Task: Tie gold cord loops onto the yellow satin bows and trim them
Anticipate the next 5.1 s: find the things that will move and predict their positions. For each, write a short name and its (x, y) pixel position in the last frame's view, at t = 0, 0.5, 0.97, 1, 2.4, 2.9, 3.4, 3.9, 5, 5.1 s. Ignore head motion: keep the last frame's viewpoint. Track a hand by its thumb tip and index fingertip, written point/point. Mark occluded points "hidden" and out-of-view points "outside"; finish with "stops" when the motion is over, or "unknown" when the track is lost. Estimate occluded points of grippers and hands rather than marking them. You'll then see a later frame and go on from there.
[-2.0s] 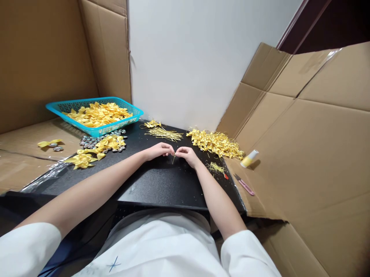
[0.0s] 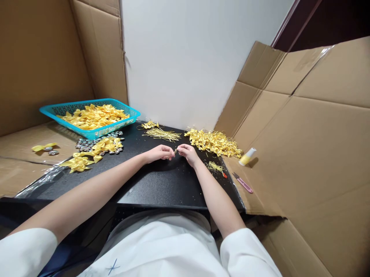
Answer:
left hand: (175, 155)/(173, 158) (172, 155)/(172, 158) (170, 154)/(169, 158) (170, 154)/(169, 158) (168, 151)/(166, 152) (167, 149)/(165, 150) (168, 151)/(167, 153) (167, 150)/(165, 152) stops
right hand: (176, 149)/(178, 149) (177, 149)/(178, 147) (170, 155)/(173, 148) (170, 155)/(173, 149) (167, 159)/(167, 157) (168, 160)/(168, 158) (169, 152)/(168, 153) (171, 154)/(169, 155) stops

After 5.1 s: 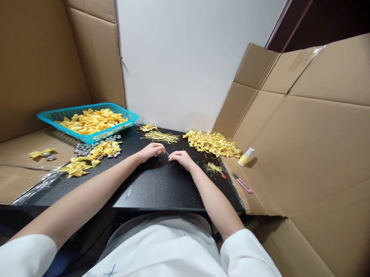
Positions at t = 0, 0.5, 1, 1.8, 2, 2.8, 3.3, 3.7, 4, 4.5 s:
left hand: (164, 150)/(163, 153) (163, 150)/(163, 153) (168, 157)/(174, 151) (172, 159)/(168, 161) (171, 157)/(169, 159) (170, 153)/(169, 156) (170, 154)/(169, 156) (169, 153)/(169, 156) (170, 155)/(168, 158) (170, 157)/(168, 159)
right hand: (171, 157)/(169, 160) (171, 158)/(170, 161) (171, 158)/(170, 160) (171, 159)/(172, 161) (172, 158)/(172, 157) (174, 154)/(174, 155) (175, 153)/(175, 156) (172, 157)/(170, 152) (170, 156)/(170, 157) (172, 157)/(174, 158)

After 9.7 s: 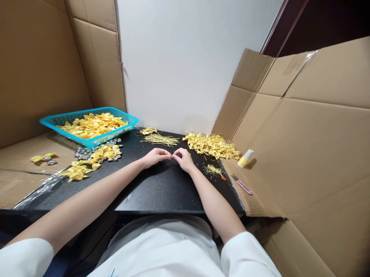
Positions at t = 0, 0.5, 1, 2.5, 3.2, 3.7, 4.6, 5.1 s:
right hand: (172, 155)/(173, 157) (171, 157)/(171, 157) (170, 157)/(172, 159) (170, 158)/(172, 159) (176, 158)/(177, 159) (169, 163)/(168, 156) (173, 163)/(173, 159) (168, 167)/(170, 162)

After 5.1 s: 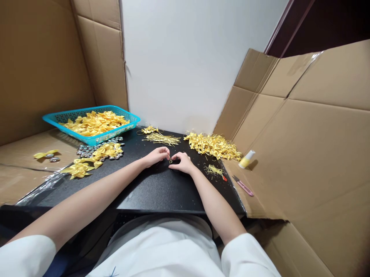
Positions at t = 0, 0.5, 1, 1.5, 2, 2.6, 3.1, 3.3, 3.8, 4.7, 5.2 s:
left hand: (169, 157)/(169, 155) (169, 155)/(168, 153) (168, 155)/(168, 153) (168, 155)/(168, 154) (168, 155)/(167, 153) (168, 154)/(166, 153) (167, 155)/(165, 152) (166, 154)/(164, 151) (174, 160)/(179, 154) (173, 158)/(170, 161) (172, 157)/(169, 160)

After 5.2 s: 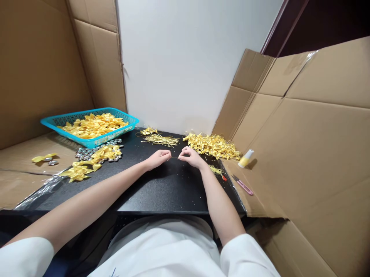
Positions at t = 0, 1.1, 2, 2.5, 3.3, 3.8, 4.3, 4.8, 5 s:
thin gold cord: (175, 157) (212, 174) (220, 171) stops
pink thread snips: (243, 185) (243, 179) (230, 178) stops
left hand: (171, 157)/(168, 161) (212, 172)/(211, 176) (219, 171)/(219, 175) stops
right hand: (177, 159)/(179, 159) (240, 179)/(239, 180) (227, 174)/(221, 178) stops

